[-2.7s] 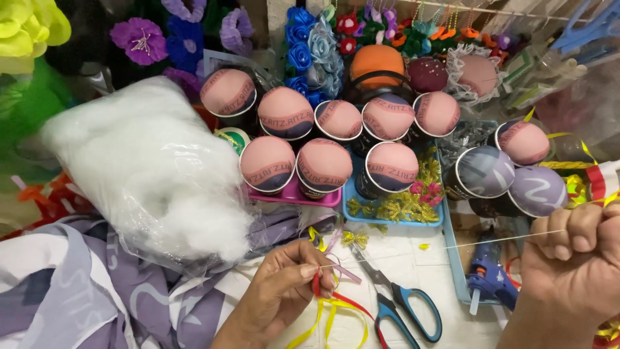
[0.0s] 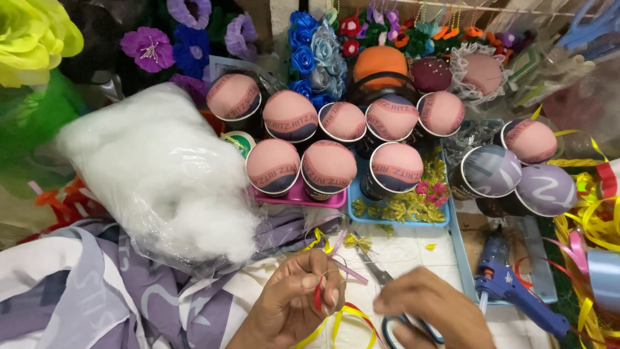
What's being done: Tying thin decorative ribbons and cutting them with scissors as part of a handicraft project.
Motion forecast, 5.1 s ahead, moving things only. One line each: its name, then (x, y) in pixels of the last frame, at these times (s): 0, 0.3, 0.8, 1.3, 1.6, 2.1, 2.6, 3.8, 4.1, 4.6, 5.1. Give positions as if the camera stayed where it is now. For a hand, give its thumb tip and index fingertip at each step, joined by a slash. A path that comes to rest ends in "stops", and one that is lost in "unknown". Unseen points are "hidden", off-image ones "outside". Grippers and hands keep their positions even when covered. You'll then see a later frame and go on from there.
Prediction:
thin red ribbon: (320, 296) (325, 304) (331, 301) (329, 302) (332, 300) (333, 293) (333, 293) (352, 297) (342, 291) (348, 288) (342, 290)
needle with pale thread: (334, 264) (341, 273) (343, 270) (344, 271) (344, 268) (341, 265) (342, 264) (358, 264) (362, 262) (362, 266) (357, 261)
left hand: (320, 280)/(316, 286) (325, 286)/(322, 293) (329, 283)/(325, 291) (323, 279)/(321, 283) (327, 278)/(324, 284) (320, 266)/(322, 273) (321, 267)/(323, 276) (349, 274)/(350, 283) (326, 255)/(328, 261) (337, 260)/(341, 265) (324, 253)/(326, 253)
right hand: (385, 306)/(374, 297) (360, 285)/(354, 283) (358, 281)/(358, 288) (359, 281)/(353, 278) (355, 280)/(354, 285) (372, 270)/(373, 284) (374, 272)/(362, 260) (371, 255)/(365, 262) (376, 259)/(384, 270) (380, 254)/(381, 258) (377, 268)/(376, 275)

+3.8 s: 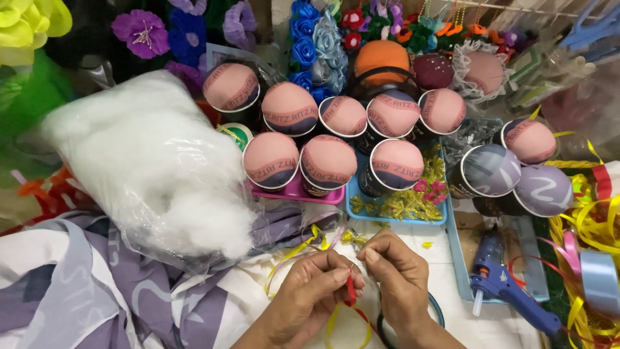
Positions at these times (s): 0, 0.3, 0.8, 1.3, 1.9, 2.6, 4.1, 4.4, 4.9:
thin red ribbon: (351, 296) (340, 289) (346, 286) (340, 288) (339, 290) (341, 290) (351, 290) (342, 283) (341, 290)
needle with pale thread: (356, 262) (361, 260) (360, 264) (355, 258) (364, 255) (351, 265) (356, 257) (351, 247) (347, 264)
left hand: (347, 272)/(349, 282) (325, 252)/(326, 258) (336, 257)/(339, 263) (323, 250)/(324, 250) (328, 254)/(333, 257) (322, 253)/(326, 259) (346, 265)/(347, 271) (332, 256)/(334, 262) (324, 248)/(325, 253)
right hand: (370, 253)/(363, 260) (376, 258)/(383, 268) (379, 252)/(380, 256) (376, 266)/(375, 273) (385, 247)/(379, 253) (361, 274)/(351, 278) (369, 249)/(363, 252) (360, 247)/(361, 255) (355, 270)/(353, 283)

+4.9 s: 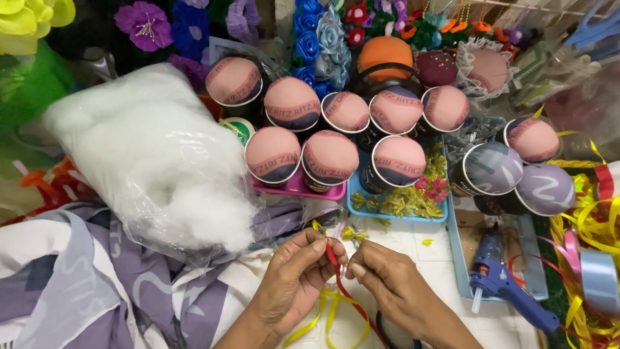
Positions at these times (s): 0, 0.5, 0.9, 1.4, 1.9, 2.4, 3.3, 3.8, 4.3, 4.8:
needle with pale thread: (347, 260) (358, 248) (349, 269) (346, 271) (347, 264) (348, 264) (353, 260) (352, 249) (341, 268) (349, 266)
left hand: (324, 243)/(324, 248) (325, 243)/(325, 247) (322, 240)/(323, 243) (321, 240)/(323, 243) (322, 240)/(324, 244) (323, 240)/(325, 246) (322, 242)/(325, 245) (317, 240)/(318, 242) (318, 241)/(319, 246) (315, 238)/(316, 239)
right hand: (354, 266)/(353, 279) (374, 249)/(376, 261) (356, 269)/(360, 292) (355, 279)/(364, 287) (360, 269)/(363, 283) (357, 273)/(362, 279) (370, 258)/(364, 284) (364, 257)/(369, 273) (349, 279)/(341, 273) (363, 268)/(366, 278)

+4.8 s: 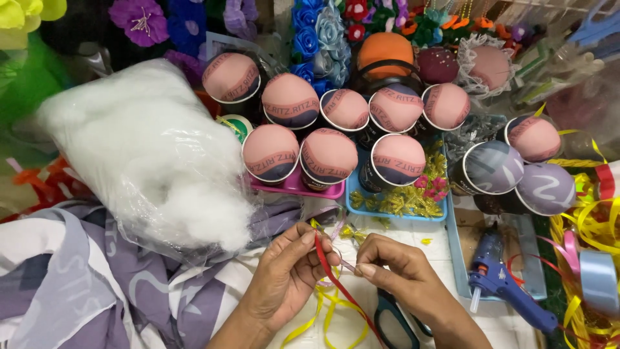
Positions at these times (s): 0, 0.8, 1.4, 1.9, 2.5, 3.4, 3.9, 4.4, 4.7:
thin red ribbon: (336, 282) (327, 287) (325, 284) (337, 286) (344, 288) (350, 283) (344, 281) (342, 281) (339, 285)
needle with pale thread: (347, 265) (354, 231) (346, 268) (346, 243) (353, 270) (368, 255) (356, 258) (355, 262) (355, 250)
left hand: (313, 236)/(314, 238) (320, 237)/(318, 241) (311, 230)/(308, 235) (340, 252)/(339, 259) (329, 226)/(329, 233) (348, 216)/(346, 222) (338, 221)/(337, 226) (331, 223)/(330, 228) (330, 225)/(330, 228)
right hand: (362, 267)/(365, 277) (385, 235)/(378, 237) (378, 287)/(386, 295) (358, 245)/(354, 241) (367, 278)/(373, 291) (377, 261)/(385, 270) (365, 266)/(373, 274) (363, 265)/(373, 266) (366, 261)/(374, 256)

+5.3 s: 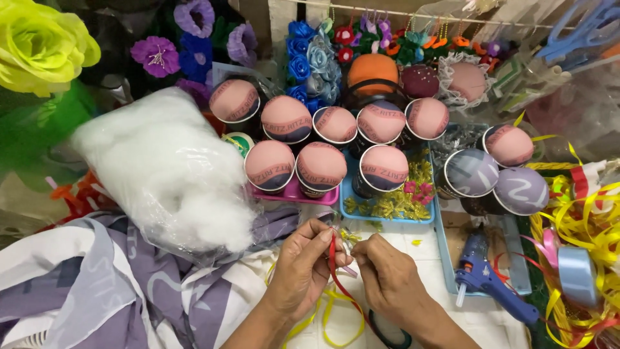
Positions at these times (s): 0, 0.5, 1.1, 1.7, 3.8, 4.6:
thin red ribbon: (336, 281) (335, 283) (325, 292) (347, 312) (334, 291) (337, 293)
needle with pale thread: (345, 245) (359, 267) (335, 262) (366, 284) (466, 263) (474, 269)
left hand: (330, 231)/(328, 239) (331, 241)/(328, 247) (306, 257)/(303, 263) (329, 337)/(326, 336) (325, 254)/(325, 259) (332, 254)/(334, 257)
right hand: (364, 255)/(357, 259) (392, 271)/(385, 278) (412, 265)/(409, 255) (388, 247)/(390, 241) unknown

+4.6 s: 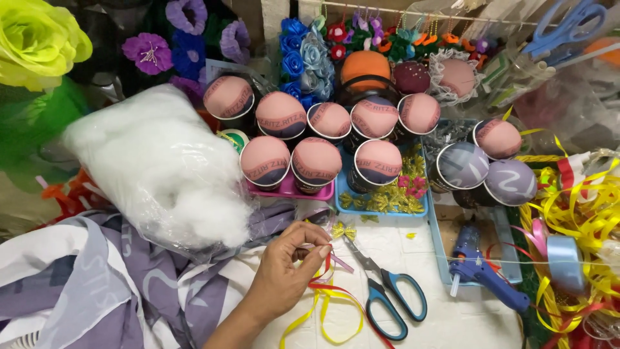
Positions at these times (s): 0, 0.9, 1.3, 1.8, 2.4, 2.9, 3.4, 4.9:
thin red ribbon: (331, 287) (340, 278) (342, 279) (346, 280) (341, 272) (337, 269) (338, 271) (344, 278)
needle with pale thread: (465, 259) (343, 233) (344, 245) (346, 248) (339, 248) (339, 243) (334, 249) (343, 251)
left hand: (326, 248)/(328, 252) (334, 252)/(337, 256) (339, 256)/(342, 255) (341, 257)/(344, 256) (334, 256)/(336, 259) (337, 247)/(338, 259) (328, 245)/(334, 253) (338, 251)/(337, 256)

